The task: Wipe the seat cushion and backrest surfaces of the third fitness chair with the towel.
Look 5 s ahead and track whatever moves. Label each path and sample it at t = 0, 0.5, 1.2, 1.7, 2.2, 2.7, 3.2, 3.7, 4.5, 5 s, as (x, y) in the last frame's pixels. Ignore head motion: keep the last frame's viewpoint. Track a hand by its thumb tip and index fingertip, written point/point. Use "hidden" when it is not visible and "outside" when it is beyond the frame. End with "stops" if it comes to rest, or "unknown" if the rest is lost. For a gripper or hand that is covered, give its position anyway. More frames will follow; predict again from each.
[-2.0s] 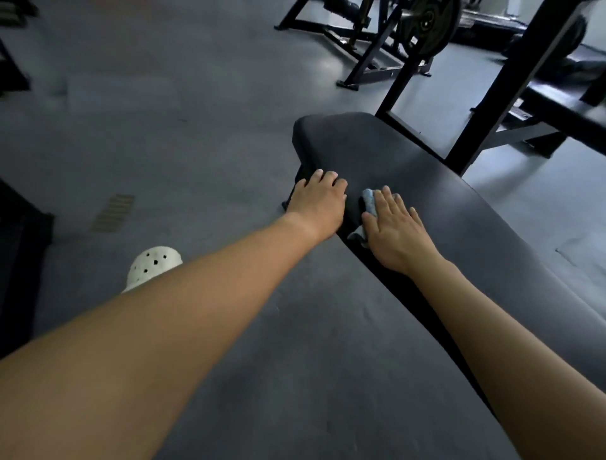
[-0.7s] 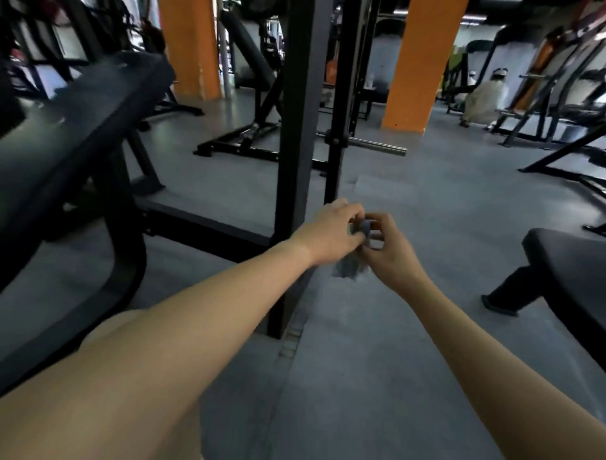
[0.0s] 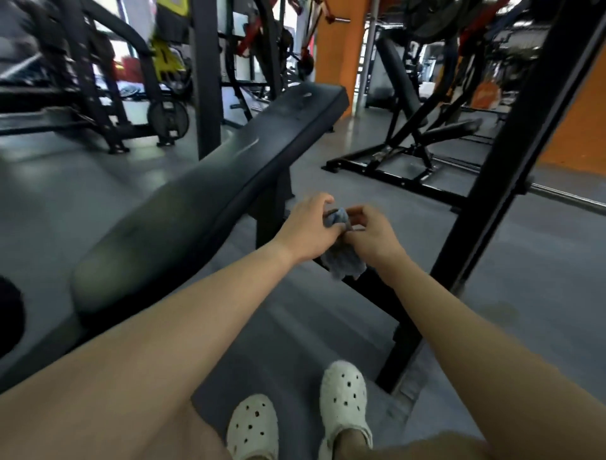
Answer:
small blue-grey towel: (341, 247) (294, 197) (318, 102) (299, 114) (299, 112) (304, 104) (305, 101) (296, 110) (304, 98) (298, 115)
left hand: (344, 224)/(334, 202) (292, 175)/(287, 177) (282, 131)/(282, 130) (299, 116)/(291, 118) (308, 126)/(291, 120) (305, 128)/(289, 126) stops
right hand: (344, 232)/(344, 217) (291, 190)/(292, 180) (318, 111)/(321, 100) (308, 119)/(301, 111) (307, 112)/(301, 107) (311, 104)/(306, 100) (314, 98)/(307, 98) (304, 110)/(295, 106) (310, 96)/(301, 97) (310, 117)/(300, 113)

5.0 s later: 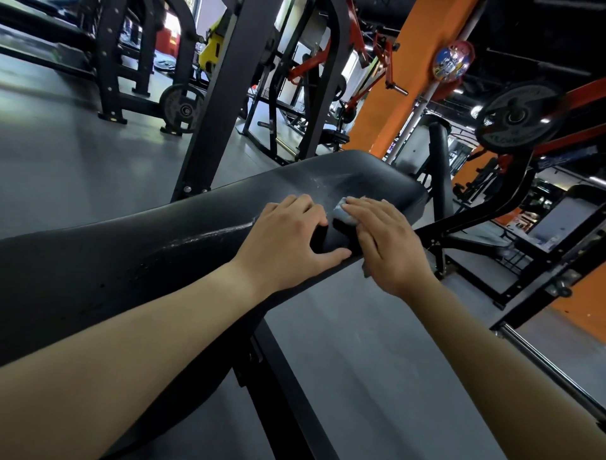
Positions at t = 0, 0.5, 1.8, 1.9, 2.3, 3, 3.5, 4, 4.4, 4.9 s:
small blue-grey towel: (343, 212) (386, 200) (347, 202) (344, 206) (335, 168) (308, 173) (326, 159) (372, 173) (377, 187) (343, 214)
left hand: (348, 248)/(321, 224) (347, 248)/(321, 224) (348, 245)/(317, 219) (348, 245)/(315, 218) (348, 243)/(309, 217) (348, 242)/(309, 218) (347, 244)/(306, 223) (345, 244)/(309, 218) (346, 246)/(310, 222) (345, 249)/(309, 223)
right hand: (363, 227)/(347, 208) (392, 221)/(393, 196) (347, 211)/(347, 186) (357, 214)/(346, 190) (340, 173)/(336, 156) (318, 179)/(307, 161) (331, 166)/(327, 150) (378, 179)/(374, 166) (387, 193)/(381, 176) (358, 225)/(347, 197)

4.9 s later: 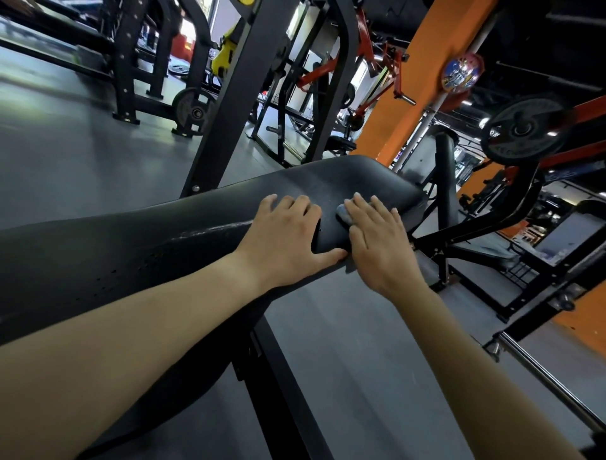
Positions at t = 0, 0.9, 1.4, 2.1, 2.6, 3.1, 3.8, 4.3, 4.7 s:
small blue-grey towel: (344, 214) (319, 201) (288, 213) (289, 197) (265, 202) (245, 210) (235, 229) (215, 237) (262, 211)
left hand: (344, 247)/(311, 222) (278, 281)/(264, 243) (266, 285)/(260, 245) (250, 289)/(248, 246) (247, 292)/(242, 248) (243, 292)/(243, 243) (236, 294)/(237, 255) (203, 311)/(204, 267) (197, 314)/(196, 269)
right hand: (357, 225)/(348, 199) (331, 208)/(323, 199) (298, 230)/(291, 200) (296, 207)/(292, 185) (274, 206)/(265, 188) (256, 215)/(247, 196) (249, 235)/(235, 210) (226, 249)/(219, 216) (271, 217)/(270, 196)

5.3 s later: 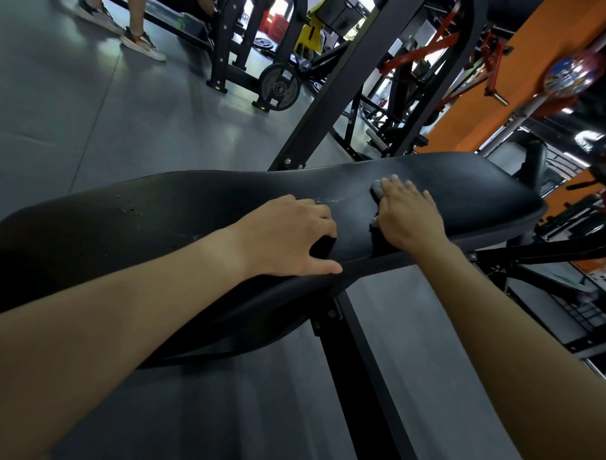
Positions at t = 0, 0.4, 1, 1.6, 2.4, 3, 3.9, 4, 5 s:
small blue-grey towel: (378, 191) (342, 199) (332, 187) (362, 193) (412, 222) (498, 199) (505, 235) (489, 241) (490, 239)
left hand: (346, 265)/(338, 230) (346, 265)/(336, 225) (349, 262)/(338, 222) (367, 259)/(361, 228) (405, 256)/(405, 235) (465, 252)/(456, 229) (466, 239)/(453, 224) (465, 239)/(452, 224) (402, 259)/(404, 237)
right hand: (387, 199)/(386, 178) (354, 207)/(345, 183) (341, 197)/(334, 173) (369, 213)/(367, 176) (424, 230)/(411, 208) (513, 210)/(504, 194) (492, 250)/(500, 235) (474, 255)/(482, 239) (483, 247)/(498, 228)

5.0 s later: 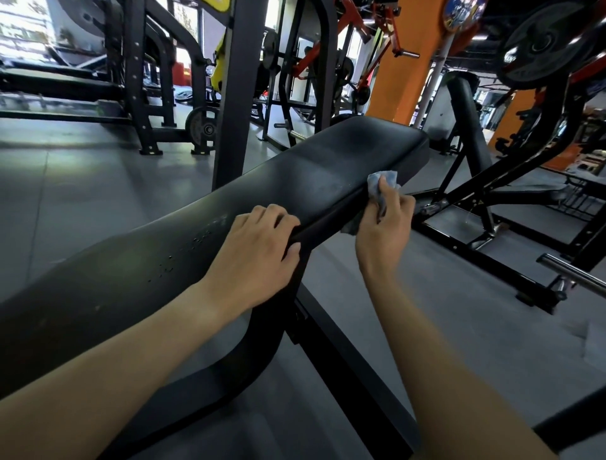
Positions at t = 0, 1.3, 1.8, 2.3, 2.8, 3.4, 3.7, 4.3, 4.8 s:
small blue-grey towel: (378, 189) (347, 204) (320, 217) (264, 249) (291, 226) (302, 226) (258, 257) (231, 270) (238, 236)
left hand: (296, 243)/(294, 223) (275, 254)/(282, 226) (272, 258)/(279, 230) (249, 270)/(241, 249) (234, 280)/(236, 247) (219, 304)/(216, 265) (218, 300)/(215, 266) (216, 302)/(214, 273) (196, 301)/(184, 273)
right hand: (374, 199)/(380, 177) (349, 218)/(348, 191) (323, 230)/(325, 203) (261, 264)/(267, 233) (289, 232)/(296, 213) (302, 235)/(309, 208) (259, 273)/(261, 240) (233, 290)/(234, 254) (250, 248)/(240, 231)

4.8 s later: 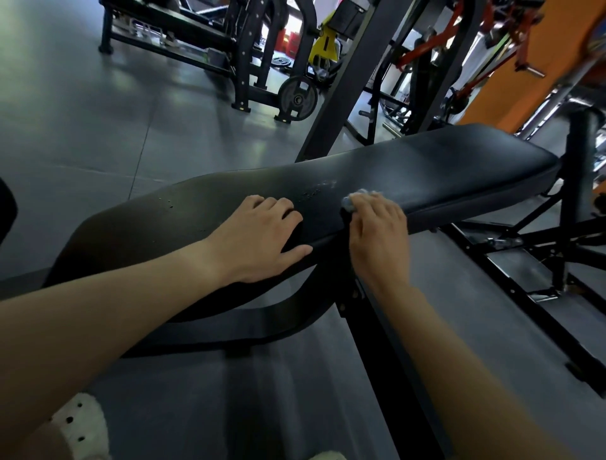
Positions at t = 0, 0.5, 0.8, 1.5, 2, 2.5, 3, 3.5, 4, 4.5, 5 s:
small blue-grey towel: (351, 201) (342, 187) (311, 187) (327, 176) (334, 165) (309, 185) (317, 203) (370, 197) (368, 200) (314, 215) (290, 214)
left hand: (310, 242)/(297, 218) (302, 247)/(298, 211) (302, 245)/(296, 213) (304, 245)/(297, 213) (304, 246)/(299, 212) (303, 247)/(293, 217) (310, 243)/(289, 227) (309, 243)/(287, 227) (310, 245)/(288, 226) (300, 252)/(293, 218) (279, 255)/(271, 220)
right hand: (359, 214)/(353, 197) (352, 203)/(347, 190) (316, 199)/(309, 187) (334, 192)/(329, 182) (347, 174)/(336, 164) (322, 199)/(306, 177) (333, 225)/(319, 198) (384, 216)/(373, 196) (378, 215)/(372, 198) (334, 230)/(322, 210) (305, 234)/(294, 207)

